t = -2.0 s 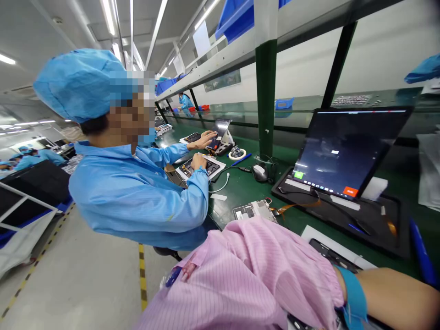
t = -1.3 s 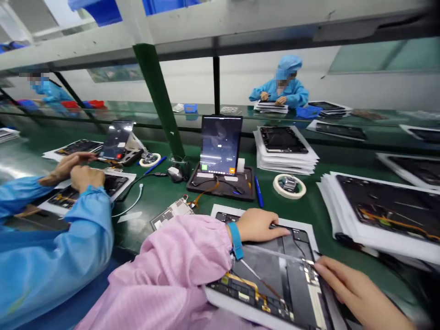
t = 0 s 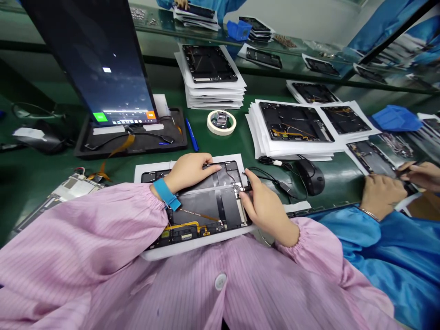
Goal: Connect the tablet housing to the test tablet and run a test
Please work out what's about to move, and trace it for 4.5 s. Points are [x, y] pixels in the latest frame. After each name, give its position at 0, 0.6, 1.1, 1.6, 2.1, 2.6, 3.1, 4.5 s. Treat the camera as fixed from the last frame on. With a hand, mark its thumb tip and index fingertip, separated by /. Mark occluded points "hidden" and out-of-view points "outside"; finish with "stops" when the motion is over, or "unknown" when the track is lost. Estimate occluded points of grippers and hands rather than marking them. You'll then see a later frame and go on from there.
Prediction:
open black tablet housing on white sheet: [199, 206] [197, 208] [204, 209] [205, 206] [202, 207] [189, 209] stops
blue pen: [192, 135] [192, 135] [192, 135] [192, 135] [192, 135] [192, 135] [200, 114] [266, 178]
black computer mouse: [310, 176] [308, 170] [313, 174] [320, 179] stops
orange flex ribbon cable: [92, 156] [92, 156] [92, 156] [92, 156] [92, 156] [92, 156] [92, 156] [161, 186]
black USB adapter cable: [249, 188] [270, 178] [270, 178] [270, 178] [249, 180] hidden hidden hidden
left hand: [221, 167]/[210, 169] [222, 167]/[211, 170] [224, 165]/[213, 165] [224, 165]/[213, 166] [224, 166]/[213, 165] [193, 129]/[192, 126] [96, 112]/[91, 113] [163, 197]/[164, 199]
right hand: [243, 191]/[245, 170] [313, 170]/[314, 162] unknown

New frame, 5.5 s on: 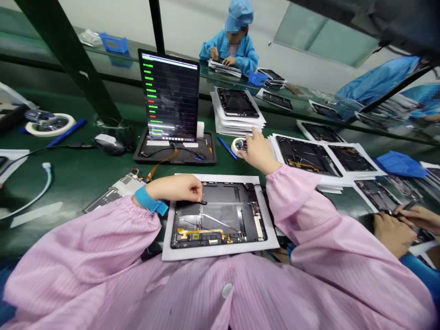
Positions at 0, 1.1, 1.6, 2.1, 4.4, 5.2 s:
open black tablet housing on white sheet: [219, 215] [212, 193] [247, 91] [239, 101] stops
open black tablet housing on white sheet: [307, 156] [307, 156] [307, 156] [307, 156] [259, 215] [213, 210]
orange flex ribbon cable: [195, 194] hidden hidden hidden [186, 178] [188, 178]
left hand: [200, 201]/[199, 202] [178, 152]/[176, 155] [182, 160]/[185, 163] [185, 165]/[189, 169] [208, 188]/[201, 186] [199, 183]/[199, 183]
right hand: [238, 151]/[242, 143] [235, 160]/[236, 160] [264, 72]/[264, 77] unknown

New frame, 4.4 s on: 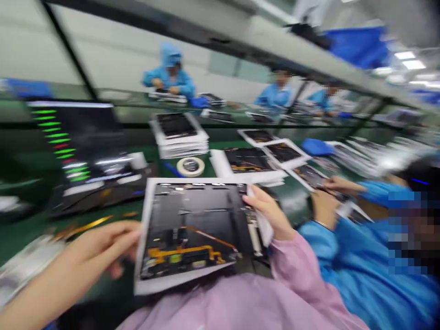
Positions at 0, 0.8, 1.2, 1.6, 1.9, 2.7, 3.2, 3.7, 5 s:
open black tablet housing on white sheet: [199, 231] [153, 245] [153, 245] [153, 245] [153, 245] [153, 245] [153, 245] [153, 245] [165, 238]
orange flex ribbon cable: [93, 225] [103, 221] [112, 227] [113, 231] [115, 233] [116, 233] [118, 231] [116, 234] hidden
left hand: [124, 226]/[128, 224] [123, 222]/[128, 221] [119, 231]/[128, 231] [121, 237]/[128, 238] [122, 237]/[127, 240] [124, 238]/[130, 240] [127, 235]/[130, 238] [128, 238]/[130, 240] [168, 193]/[167, 192]
right hand: [241, 197]/[236, 188] [162, 215]/[162, 210] [136, 236]/[139, 234] [136, 234]/[139, 233] [137, 234]/[138, 234] [138, 235]/[139, 234] [137, 223]/[139, 223] [144, 204]/[150, 207] [201, 171]/[198, 170]

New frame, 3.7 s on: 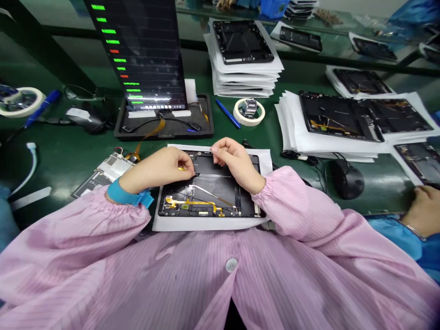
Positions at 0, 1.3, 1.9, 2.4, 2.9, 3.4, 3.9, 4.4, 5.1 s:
open black tablet housing on white sheet: [212, 186] [222, 185] [223, 189] stops
black USB adapter cable: [313, 174] [313, 174] [313, 174] [313, 174] [293, 190] [286, 190] [274, 187] [288, 192] [278, 188]
left hand: [192, 175]/[192, 177] [232, 141]/[230, 139] [242, 154]/[231, 156] stops
right hand: [210, 146]/[214, 150] [336, 113]/[330, 111] [289, 160]/[283, 157] [289, 160]/[281, 153] [279, 187]/[274, 187] [275, 188]/[272, 188] [270, 191]/[263, 188] [274, 191]/[273, 177] [272, 189]/[266, 183]

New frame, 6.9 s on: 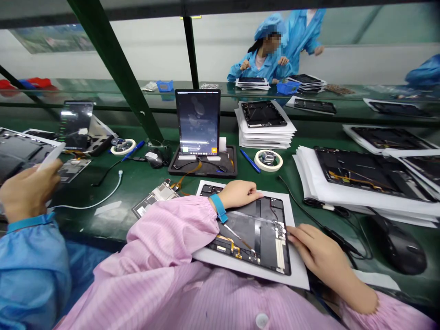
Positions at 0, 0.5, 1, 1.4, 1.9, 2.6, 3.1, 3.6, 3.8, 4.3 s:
open black tablet housing on white sheet: [247, 231] [243, 229] [237, 231] [237, 231] [237, 231] [237, 231] [237, 231] [244, 231] [244, 229] [246, 227]
black USB adapter cable: [293, 233] [314, 246] [296, 236] [296, 236] [296, 236] [296, 236] [296, 236] [296, 241] [297, 236] [296, 237]
thin black charging cable: [292, 197] [292, 197] [286, 182] [294, 212] [285, 207] [286, 211] [291, 221] [304, 269] hidden hidden
left hand: [264, 196]/[252, 198] [262, 197]/[250, 199] [189, 146]/[188, 141] [189, 148]/[184, 150] [198, 155]/[195, 140] [203, 149]/[201, 131] [227, 165]/[227, 154] [257, 200]/[246, 199] [258, 196]/[245, 199] [257, 194]/[244, 198]
right hand: [292, 239]/[285, 233] [302, 236]/[298, 236] [284, 175]/[281, 172] [285, 182]/[278, 180] [278, 187]/[274, 182] [281, 186]/[275, 181] [289, 198]/[286, 195] [291, 239]/[290, 238] [298, 232]/[294, 224] [290, 232]/[292, 234]

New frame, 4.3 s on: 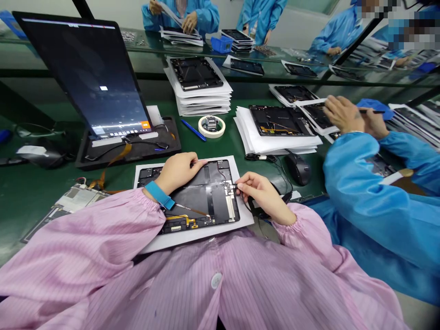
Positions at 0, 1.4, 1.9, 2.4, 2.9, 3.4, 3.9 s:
black USB adapter cable: [242, 187] [259, 180] [259, 180] [259, 180] [239, 183] [245, 180] [245, 180]
thin black charging cable: hidden [248, 203] [248, 203] [248, 203] [246, 205] [264, 176] [240, 174]

